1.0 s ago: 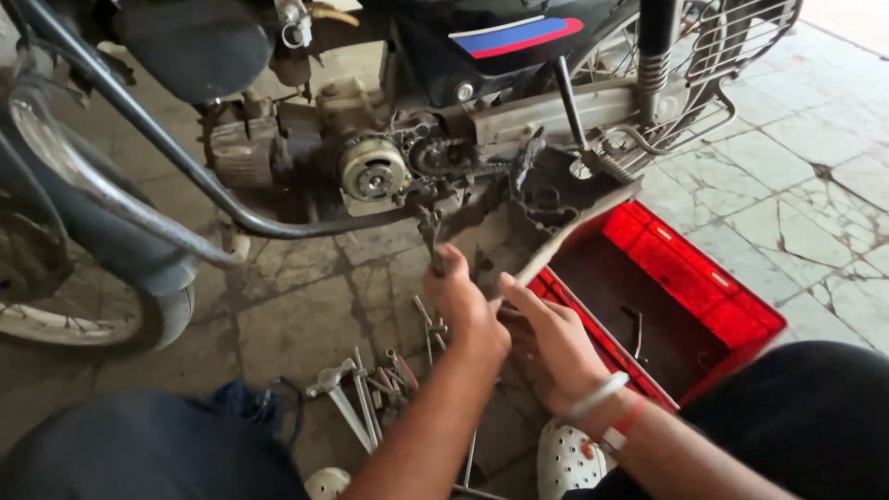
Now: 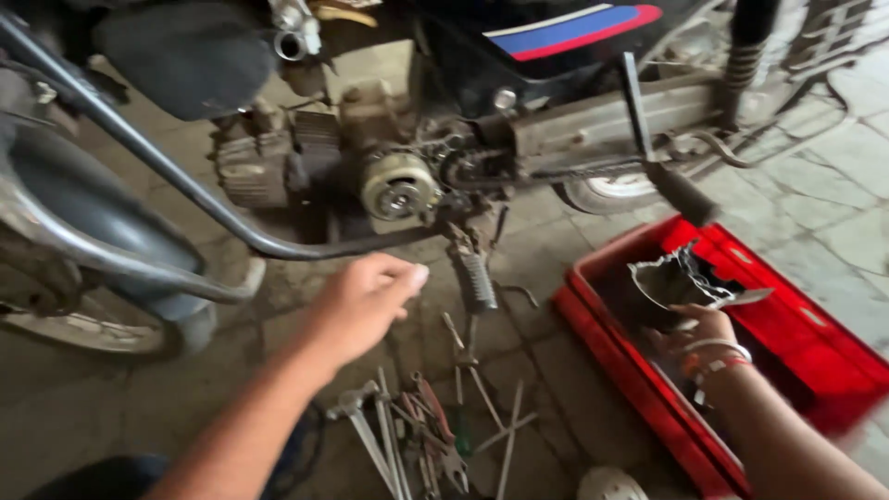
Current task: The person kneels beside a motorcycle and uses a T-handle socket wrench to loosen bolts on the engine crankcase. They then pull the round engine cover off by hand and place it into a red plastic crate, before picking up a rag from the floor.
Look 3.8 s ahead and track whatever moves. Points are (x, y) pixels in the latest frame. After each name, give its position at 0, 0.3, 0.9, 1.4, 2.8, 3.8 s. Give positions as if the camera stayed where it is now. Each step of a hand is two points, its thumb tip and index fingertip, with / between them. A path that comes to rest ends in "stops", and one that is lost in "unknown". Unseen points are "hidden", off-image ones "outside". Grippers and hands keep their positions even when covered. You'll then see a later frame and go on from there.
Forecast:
metal engine side cover: (683, 287) (662, 291) (626, 298) stops
dark blue rag: (297, 442) (297, 442) (297, 442) (297, 442) (330, 384) (305, 422)
left hand: (418, 272)/(413, 275) (414, 265)/(405, 265) (366, 236)/(347, 224) (327, 227)/(334, 229) (355, 325)/(353, 326) (310, 343)/(308, 345)
right hand: (675, 305)/(672, 316) (660, 306)/(666, 330) (541, 301)/(546, 298) (362, 465)/(357, 455) (364, 338)/(371, 300) (413, 403)/(410, 389)

